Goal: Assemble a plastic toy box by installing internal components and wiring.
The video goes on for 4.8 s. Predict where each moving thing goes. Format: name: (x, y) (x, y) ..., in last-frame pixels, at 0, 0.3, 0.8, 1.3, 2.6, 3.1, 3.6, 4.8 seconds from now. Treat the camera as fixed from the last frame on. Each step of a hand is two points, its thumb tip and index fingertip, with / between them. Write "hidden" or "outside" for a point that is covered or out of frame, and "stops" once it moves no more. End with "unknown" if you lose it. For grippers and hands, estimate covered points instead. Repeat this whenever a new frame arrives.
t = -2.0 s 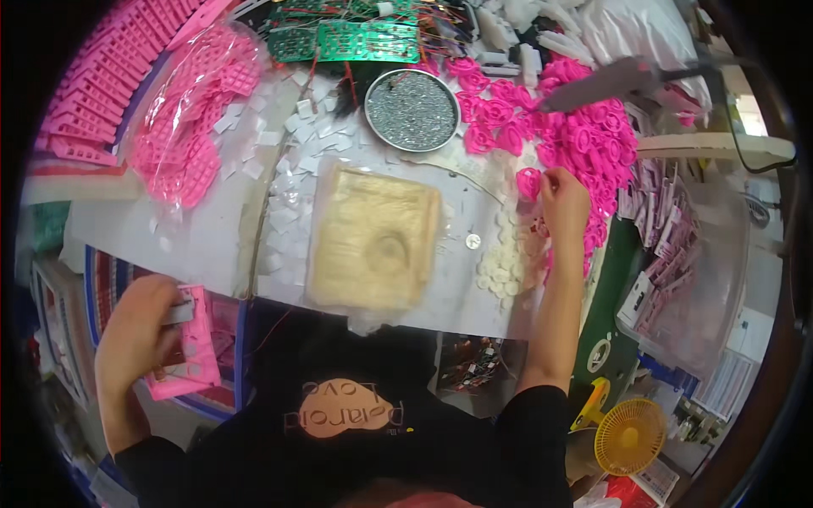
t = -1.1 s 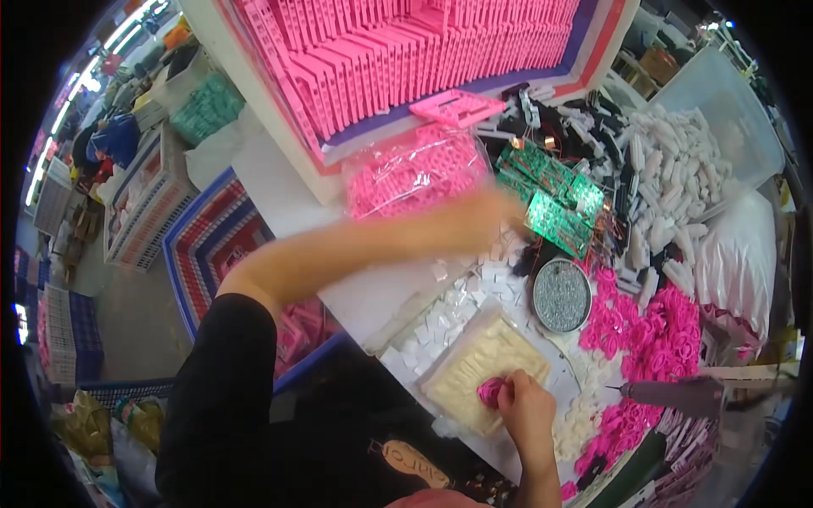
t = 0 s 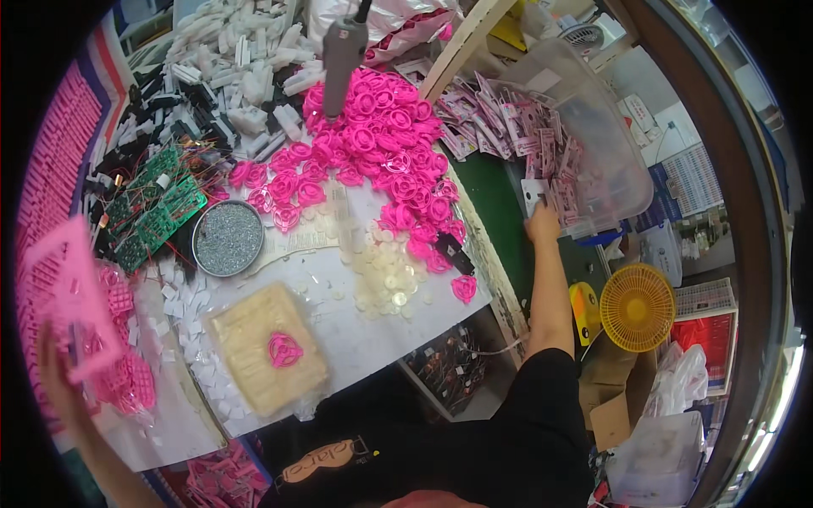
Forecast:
pink plastic panel frame: (74, 300) (152, 320) (251, 302) (233, 321) (238, 343) (241, 331) (247, 324) (269, 346)
Hello Kitty printed faceplate: (533, 197) (521, 174) (248, 340) (217, 357) (239, 365) (238, 354) (245, 346) hidden
left hand: (64, 351)/(61, 326) (147, 375)/(136, 353) (216, 366)/(219, 355) (212, 359)/(157, 334) (175, 348)/(184, 336) (170, 347)/(192, 342) (200, 365)/(215, 368) (261, 418)/(251, 390)
right hand: (533, 213)/(542, 202) (533, 198)/(534, 189) (290, 351)/(277, 292) (266, 357)/(250, 319) (290, 391)/(260, 335) (287, 376)/(262, 325) (293, 376)/(265, 325) (334, 358)/(296, 343)

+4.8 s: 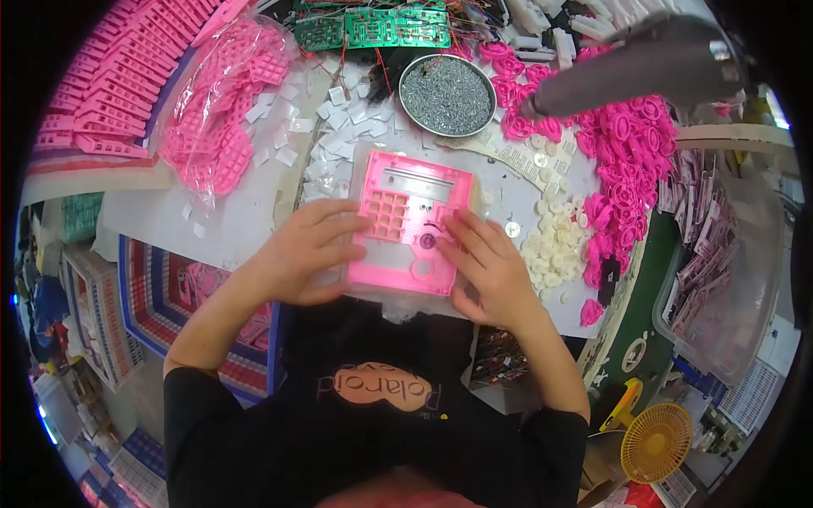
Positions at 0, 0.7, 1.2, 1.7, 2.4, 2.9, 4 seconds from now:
small white plastic disc: (512, 230) (512, 230) hidden hidden (441, 220) hidden (429, 243)
left hand: (342, 284)/(361, 253) (361, 261)/(378, 221) (340, 245)/(331, 250) (361, 266)/(354, 264) (425, 249)/(426, 234) (401, 265)/(412, 243) (445, 114)/(440, 110)
right hand: (463, 284)/(445, 244) (439, 298)/(436, 242) (451, 292)/(451, 244) (522, 237)/(522, 222) (444, 220)/(450, 214) (441, 240)/(443, 227) (577, 156)/(591, 137)

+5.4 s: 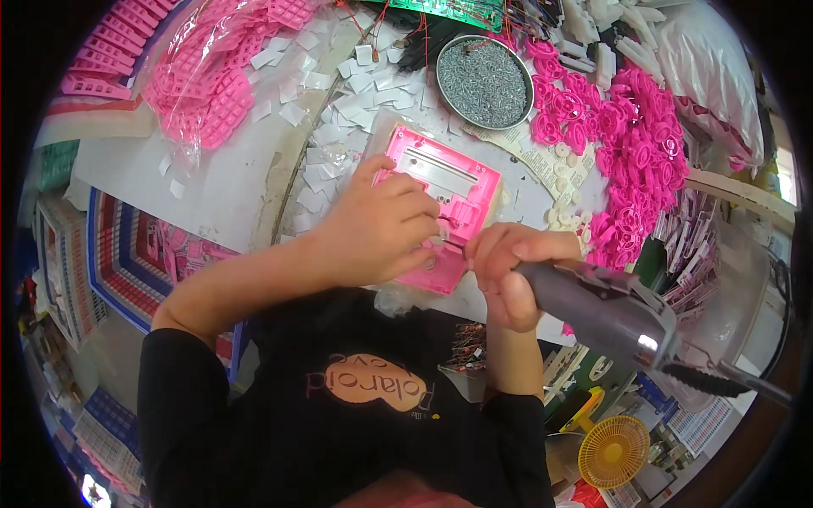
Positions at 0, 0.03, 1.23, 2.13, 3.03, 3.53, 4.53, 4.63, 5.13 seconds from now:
grey electric screwdriver: (594, 309) (590, 304) (655, 242) (712, 215) stops
pink rubber keypad: hidden hidden (237, 98) (395, 209) hidden hidden (404, 205) stops
green and brown wired circuit board: hidden hidden outside outside outside outside (365, 157) (344, 141) (326, 156)
left hand: (426, 252)/(436, 235) (423, 252)/(433, 235) (233, 109)/(230, 91) (364, 241)/(376, 230) (365, 8)/(351, 1) outside (361, 182)/(384, 142) (344, 155)/(370, 124) (321, 169)/(356, 117)
right hand: (506, 292)/(525, 257) (501, 283)/(520, 251) (607, 224)/(619, 184) (415, 199)/(420, 185) unknown

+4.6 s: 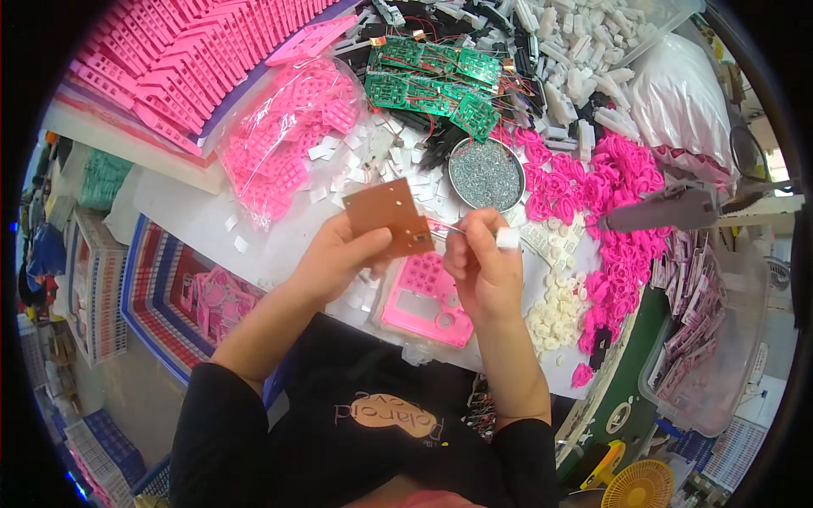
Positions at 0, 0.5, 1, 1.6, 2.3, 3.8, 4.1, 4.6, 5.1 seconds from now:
green and brown wired circuit board: (387, 221) (376, 230) (359, 233) (358, 246) (448, 323) (435, 278) (427, 274) (430, 268) (432, 266)
left hand: (386, 232)/(403, 211) (370, 239)/(394, 206) (351, 234)/(386, 201) (343, 248)/(373, 229) (433, 327)/(453, 324) (388, 364)/(409, 326) (393, 334)/(403, 298) (409, 332)/(417, 285) (403, 330)/(414, 289)
right hand: (471, 226)/(466, 224) (462, 234)/(469, 233) (444, 220)/(416, 232) (424, 248)/(404, 254) (500, 327)/(495, 300) (436, 280)/(436, 257) (430, 278)/(443, 246) (426, 313)/(431, 274) (429, 311)/(429, 275)

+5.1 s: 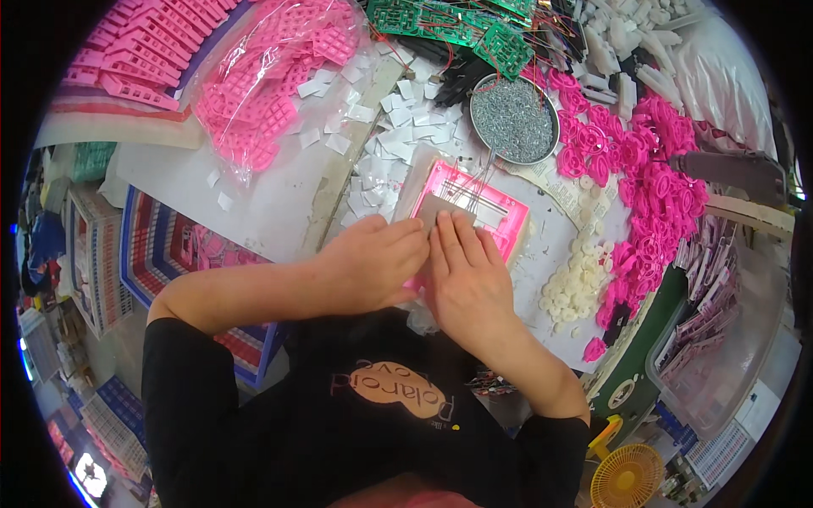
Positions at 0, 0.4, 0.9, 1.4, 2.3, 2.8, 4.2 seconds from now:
grey electric screwdriver: (730, 173) (730, 173) (730, 173) (730, 173) (621, 264) (557, 288) (532, 309)
left hand: (409, 294)/(423, 247) (455, 178)/(451, 164) (520, 112)/(509, 103) (471, 176)/(466, 173) (429, 253)/(432, 247) (432, 252)/(425, 249) (424, 259)/(420, 254)
right hand: (439, 275)/(440, 232) (439, 272)/(438, 231) (435, 272)/(437, 234) (440, 272)/(437, 234) (570, 260)/(582, 196) (483, 284)/(500, 238) (465, 295)/(481, 257)

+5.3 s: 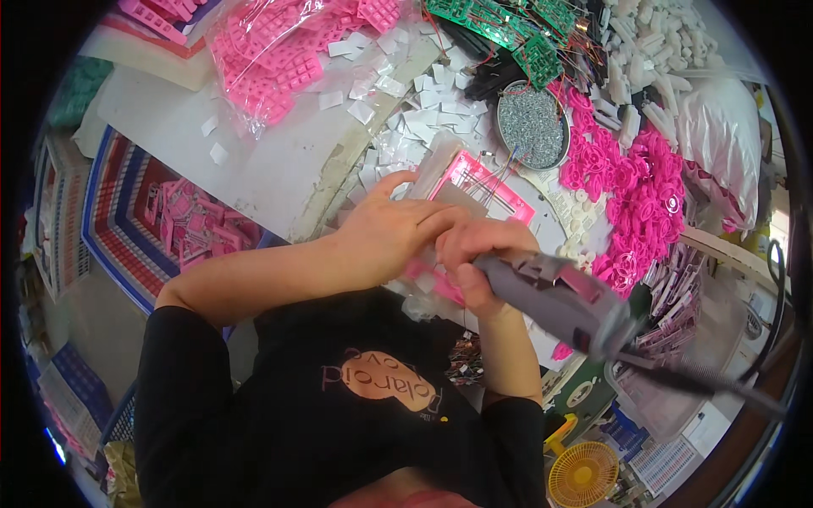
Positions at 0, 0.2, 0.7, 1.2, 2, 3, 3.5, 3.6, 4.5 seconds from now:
grey electric screwdriver: (549, 296) (650, 302) (662, 317) (659, 306) (642, 360) (636, 363) (606, 272) (592, 272) (640, 300)
left hand: (426, 243)/(458, 217) (436, 238)/(463, 222) (534, 130)/(526, 126) (548, 120)/(538, 115) (450, 278)/(461, 267) (454, 276)/(458, 267) (434, 260)/(421, 249) (436, 258)/(424, 248) (479, 224)/(489, 209)
right hand: (456, 268)/(469, 240) (595, 295)/(608, 236) (617, 296)/(631, 254) (606, 282)/(617, 239) (573, 371)/(592, 323) (563, 363)/(586, 317) (528, 238)/(542, 216) (509, 234)/(528, 222) (570, 288)/(577, 243)

